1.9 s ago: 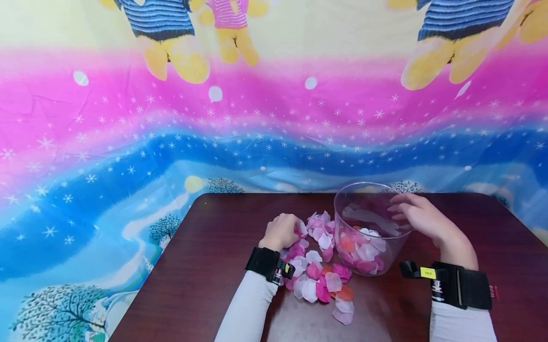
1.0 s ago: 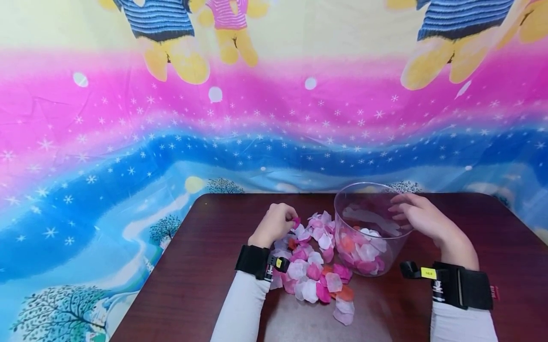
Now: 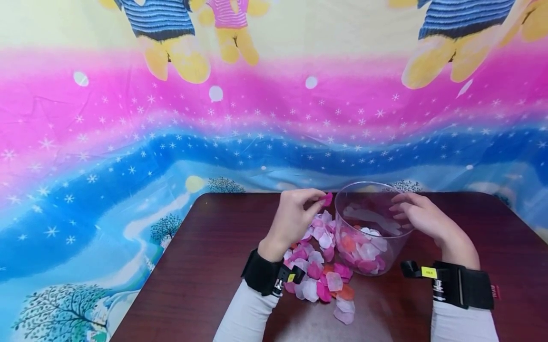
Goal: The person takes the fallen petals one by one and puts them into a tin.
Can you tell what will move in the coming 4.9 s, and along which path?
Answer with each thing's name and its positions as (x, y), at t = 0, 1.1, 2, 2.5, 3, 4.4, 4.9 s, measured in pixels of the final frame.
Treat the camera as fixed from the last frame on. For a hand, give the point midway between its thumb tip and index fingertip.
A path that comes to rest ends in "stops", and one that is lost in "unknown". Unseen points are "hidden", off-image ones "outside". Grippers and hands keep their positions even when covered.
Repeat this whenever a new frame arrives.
magenta petal: (328, 199) (364, 253) stops
deep pink petal: hidden hidden hidden hidden (307, 235) (332, 204) (360, 223)
left hand: (328, 202) (333, 205) (308, 229) (309, 239) (306, 239) (334, 205) (361, 221)

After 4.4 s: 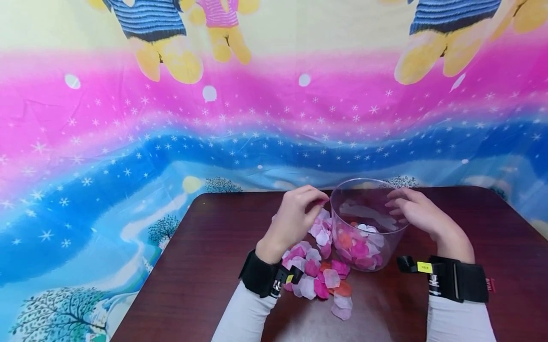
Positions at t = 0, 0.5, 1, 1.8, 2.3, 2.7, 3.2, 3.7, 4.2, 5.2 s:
deep pink petal: (326, 201) (355, 220) hidden hidden hidden hidden hidden hidden hidden hidden
pink and white petal: hidden hidden hidden hidden hidden hidden (302, 225) (299, 205) (313, 192) (355, 210)
left hand: (328, 202) (355, 218) (339, 207) (306, 225) (303, 236) (300, 236) (301, 227) (297, 210) (312, 200) (352, 217)

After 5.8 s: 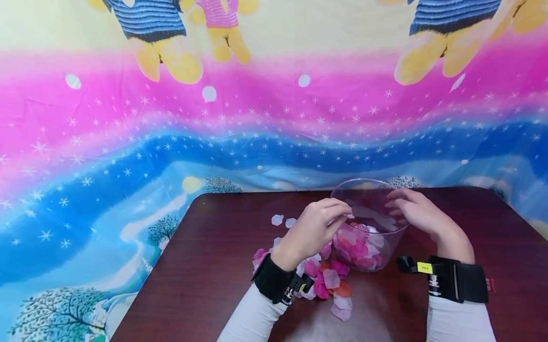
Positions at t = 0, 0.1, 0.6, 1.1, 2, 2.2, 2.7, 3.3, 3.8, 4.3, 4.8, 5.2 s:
pink and white petal: (351, 217) (352, 221) (350, 235) (350, 235) (350, 235) (350, 235) (350, 235) (350, 235) (350, 235) (350, 235) hidden hidden
pale pink petal: hidden hidden hidden hidden (322, 241) (315, 232) (303, 219) (305, 201) (338, 204) (356, 219) (352, 221) (351, 236)
left hand: (352, 217) (350, 216) (323, 209) (328, 237) (321, 238) (316, 230) (302, 218) (303, 200) (335, 205) (353, 219) (352, 217) (338, 209)

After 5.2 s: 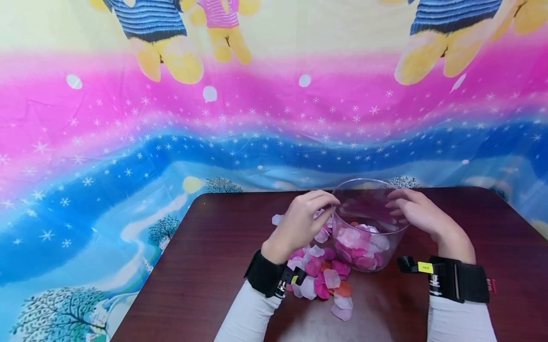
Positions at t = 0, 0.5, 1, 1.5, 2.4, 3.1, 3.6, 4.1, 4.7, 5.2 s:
pale lilac petal: hidden hidden hidden (306, 236) (297, 228) (305, 196) (338, 205) (347, 214) hidden hidden
left hand: (339, 209) (318, 219) (324, 237) (308, 242) (299, 228) (302, 201) (333, 210) (340, 215) (310, 206) (305, 228)

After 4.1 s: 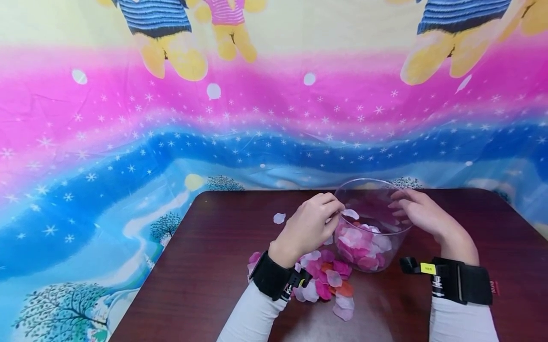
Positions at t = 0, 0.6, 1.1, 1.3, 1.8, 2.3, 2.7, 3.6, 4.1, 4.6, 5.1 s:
light pink petal: hidden hidden hidden hidden (307, 228) (303, 221) (295, 209) (298, 182) (350, 196) (367, 215) (351, 235)
left hand: (344, 215) (313, 205) (307, 227) (308, 231) (306, 232) (304, 218) (293, 206) (299, 180) (345, 197) (363, 215) (357, 210)

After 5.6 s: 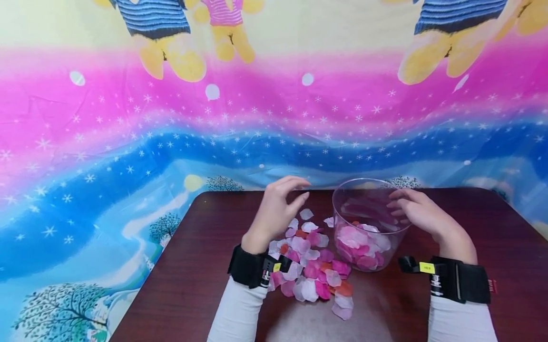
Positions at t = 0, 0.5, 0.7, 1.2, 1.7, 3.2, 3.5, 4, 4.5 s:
whitish petal: hidden hidden hidden (298, 237) (293, 222) (357, 224) hidden hidden hidden
left hand: (311, 191) (297, 235) (298, 244) (299, 240) (296, 220) (348, 215) (316, 197) (308, 213) (320, 240)

